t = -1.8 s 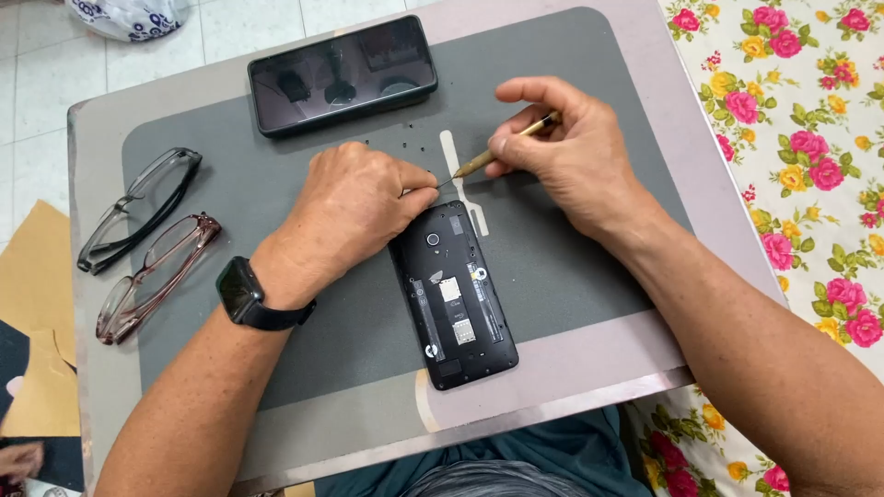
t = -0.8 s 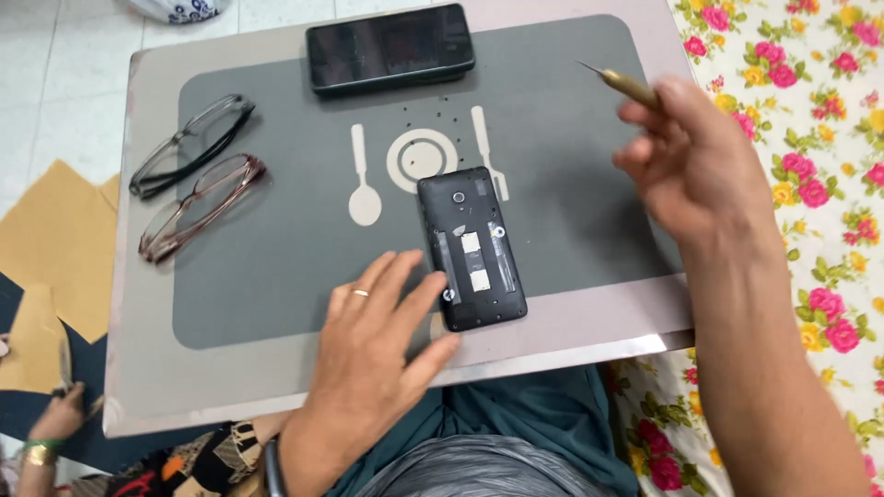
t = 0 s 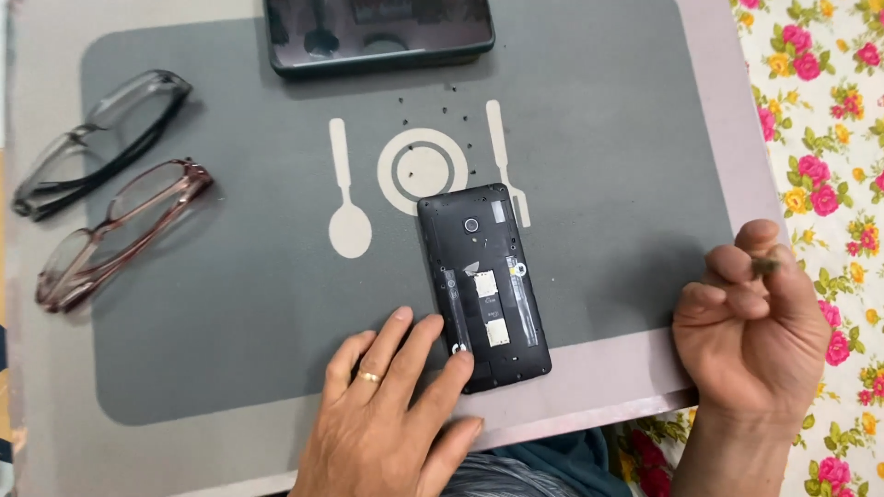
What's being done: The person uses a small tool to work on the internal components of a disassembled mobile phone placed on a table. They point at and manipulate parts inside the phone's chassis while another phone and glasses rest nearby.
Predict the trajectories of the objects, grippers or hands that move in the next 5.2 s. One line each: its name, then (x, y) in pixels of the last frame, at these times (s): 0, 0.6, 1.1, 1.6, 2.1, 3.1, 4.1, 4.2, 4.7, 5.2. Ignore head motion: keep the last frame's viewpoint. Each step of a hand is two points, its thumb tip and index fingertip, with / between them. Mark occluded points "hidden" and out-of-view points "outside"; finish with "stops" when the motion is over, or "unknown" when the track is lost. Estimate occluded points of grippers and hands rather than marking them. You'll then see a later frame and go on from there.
small brass precision screwdriver: (764, 265) (766, 319) (643, 385) (618, 383) (537, 403) (538, 420) hidden hidden hidden (541, 443)
left hand: (476, 411)/(464, 362) (472, 408)/(450, 351) (477, 400)/(465, 349) (476, 399)/(465, 349) (480, 407)/(478, 360) (477, 410)/(474, 359) (506, 270)/(460, 238) (513, 277)/(465, 233) (471, 358)/(436, 300) (445, 349)/(415, 357)
right hand: (772, 258)/(766, 236) (767, 273)/(775, 255) (676, 338)/(701, 359) (647, 343)/(657, 358) (556, 382)/(531, 377) (547, 370)/(536, 385) (554, 401)/(547, 405) (593, 406)/(538, 401) (548, 402)/(538, 392) (570, 403)/(525, 396)

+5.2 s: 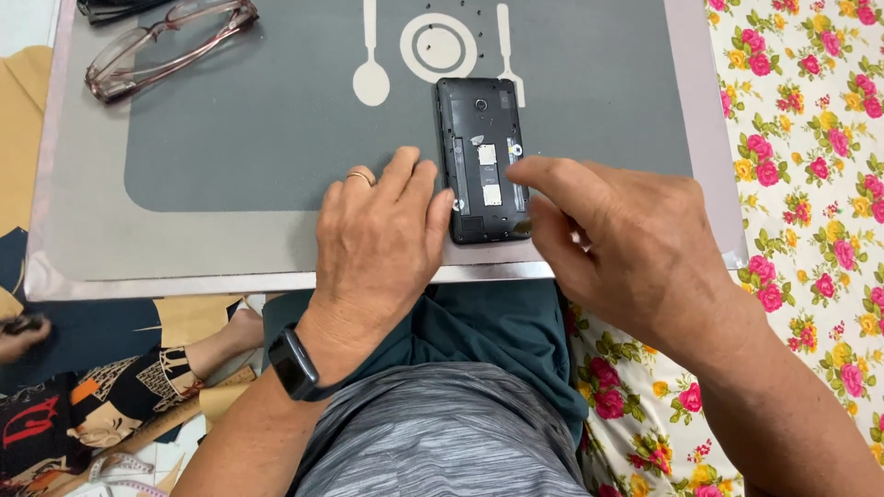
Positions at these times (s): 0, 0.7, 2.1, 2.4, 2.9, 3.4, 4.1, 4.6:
small brass precision screwdriver: (525, 228) (522, 227) (547, 210) (558, 208) (522, 229) (559, 211) (548, 211) (548, 208)
left hand: (446, 188)/(419, 194) (441, 195)/(429, 178) (472, 245)/(471, 193) stops
right hand: (551, 194)/(517, 178) (545, 188)/(509, 180) (523, 212)/(499, 173) (517, 196)/(518, 172) (534, 215)/(490, 190) (517, 194)/(524, 180) (511, 193)/(509, 169) (540, 202)/(503, 168)

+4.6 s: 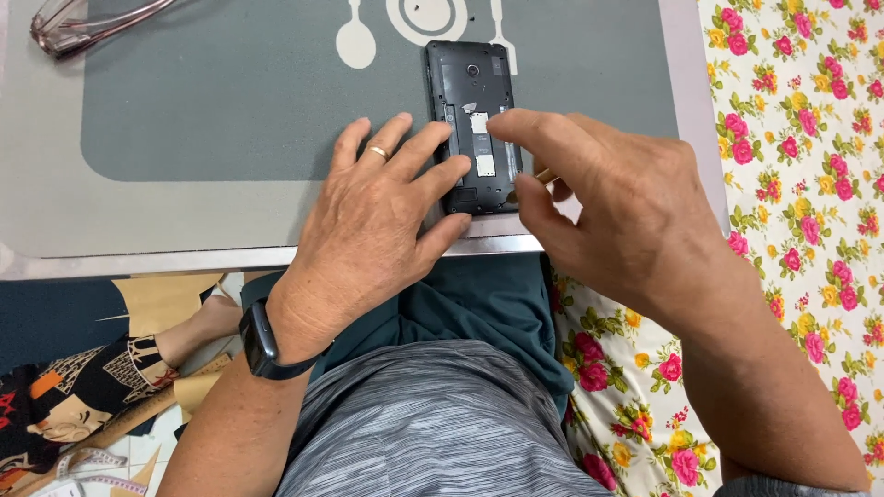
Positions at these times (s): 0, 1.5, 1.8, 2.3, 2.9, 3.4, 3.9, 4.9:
small brass precision screwdriver: (544, 177) (557, 180) (552, 185) (525, 196) (522, 197) (548, 173) (551, 161) hidden
right hand: (535, 171)/(498, 133) (538, 161)/(518, 152) (550, 175)/(504, 154) (544, 157)/(523, 150) (538, 159)/(515, 145) (524, 165)/(504, 119) (543, 167)/(497, 109) (530, 165)/(494, 116)

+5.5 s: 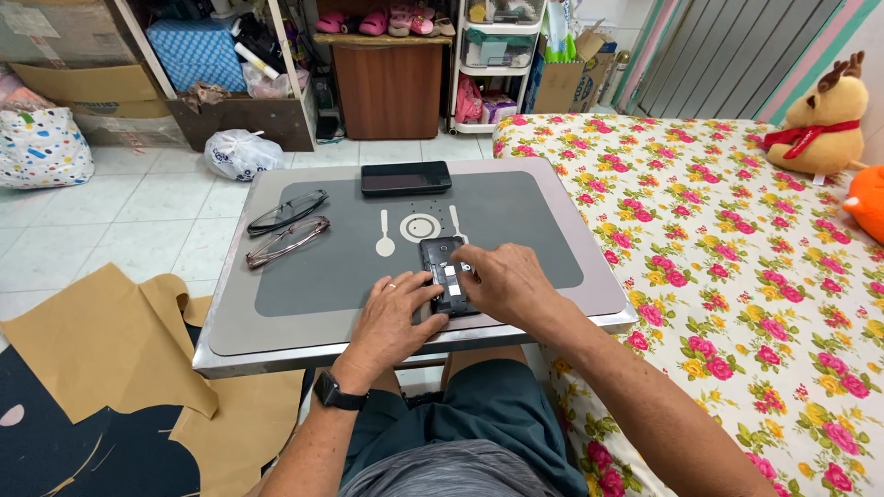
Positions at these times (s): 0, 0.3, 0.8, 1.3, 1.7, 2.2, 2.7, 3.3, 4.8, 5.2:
right hand: (469, 274)/(454, 260) (462, 275)/(447, 260) (463, 280)/(437, 259) (459, 286)/(439, 272) (463, 283)/(440, 269) (468, 286)/(437, 261) (463, 284)/(433, 254) (460, 278)/(443, 254) stops

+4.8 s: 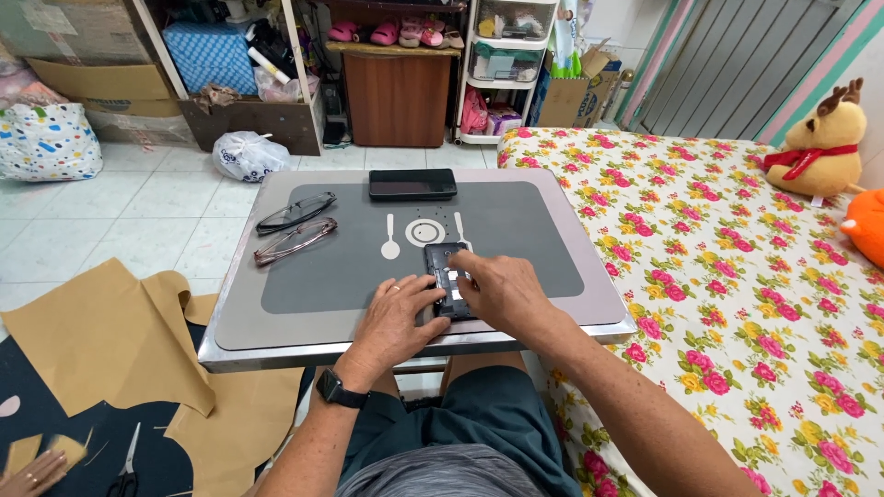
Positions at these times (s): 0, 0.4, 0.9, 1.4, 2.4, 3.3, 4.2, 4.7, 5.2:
small brass precision screwdriver: hidden hidden hidden (472, 279) (474, 285) (489, 280) (476, 218) stops
left hand: (450, 323)/(446, 294) (448, 322)/(446, 293) (447, 323)/(445, 294) (447, 320)/(442, 293) (445, 321)/(443, 293) (445, 322)/(442, 293) (408, 238)/(412, 234) (430, 240)/(430, 236) (427, 234)/(419, 246)
right hand: (465, 279)/(451, 264) (464, 279)/(452, 264) (465, 284)/(451, 262) (467, 281)/(449, 259) (469, 285)/(450, 260) (485, 285)/(466, 255) (478, 210)/(479, 196) (473, 214)/(473, 201) (472, 214)/(473, 202)

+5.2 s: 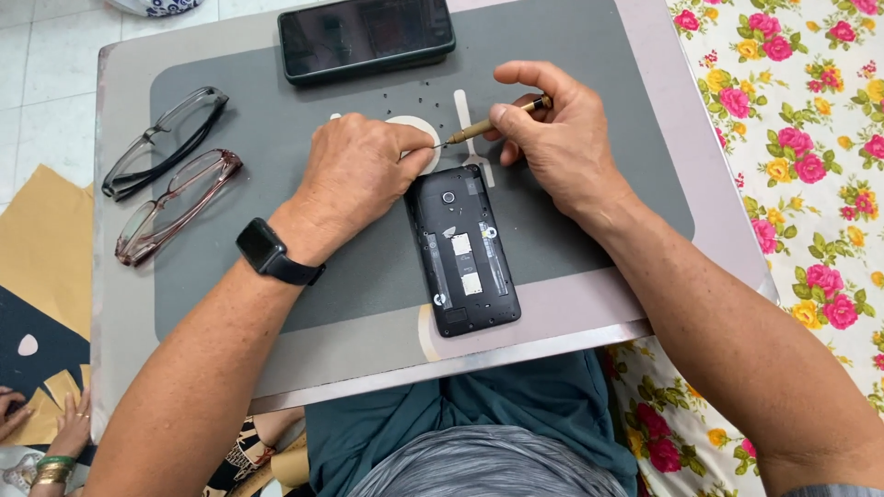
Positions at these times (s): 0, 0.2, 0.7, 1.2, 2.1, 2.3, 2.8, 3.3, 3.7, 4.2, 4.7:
small brass precision screwdriver: (492, 123) (496, 123) (552, 143) (516, 315) (466, 339) (461, 344) (464, 348) hidden hidden hidden hidden
left hand: (414, 145)/(404, 169) (413, 146)/(405, 168) (345, 185)/(358, 169) (444, 351)/(427, 290) (462, 444)/(439, 468) (474, 390)/(467, 402) (479, 332)/(485, 317) (423, 336)/(429, 314) (427, 317)/(451, 296) (415, 318)/(443, 287) (421, 321)/(447, 297)
right hand: (495, 110)/(494, 77) (502, 112)/(503, 75) (570, 117)/(576, 94) (527, 267)/(511, 275) (472, 300)/(454, 295) (488, 319)/(432, 311) (491, 326)/(431, 303) (451, 304)/(453, 292) (451, 307)/(422, 298) (462, 295)/(445, 280) (460, 302)/(431, 284)

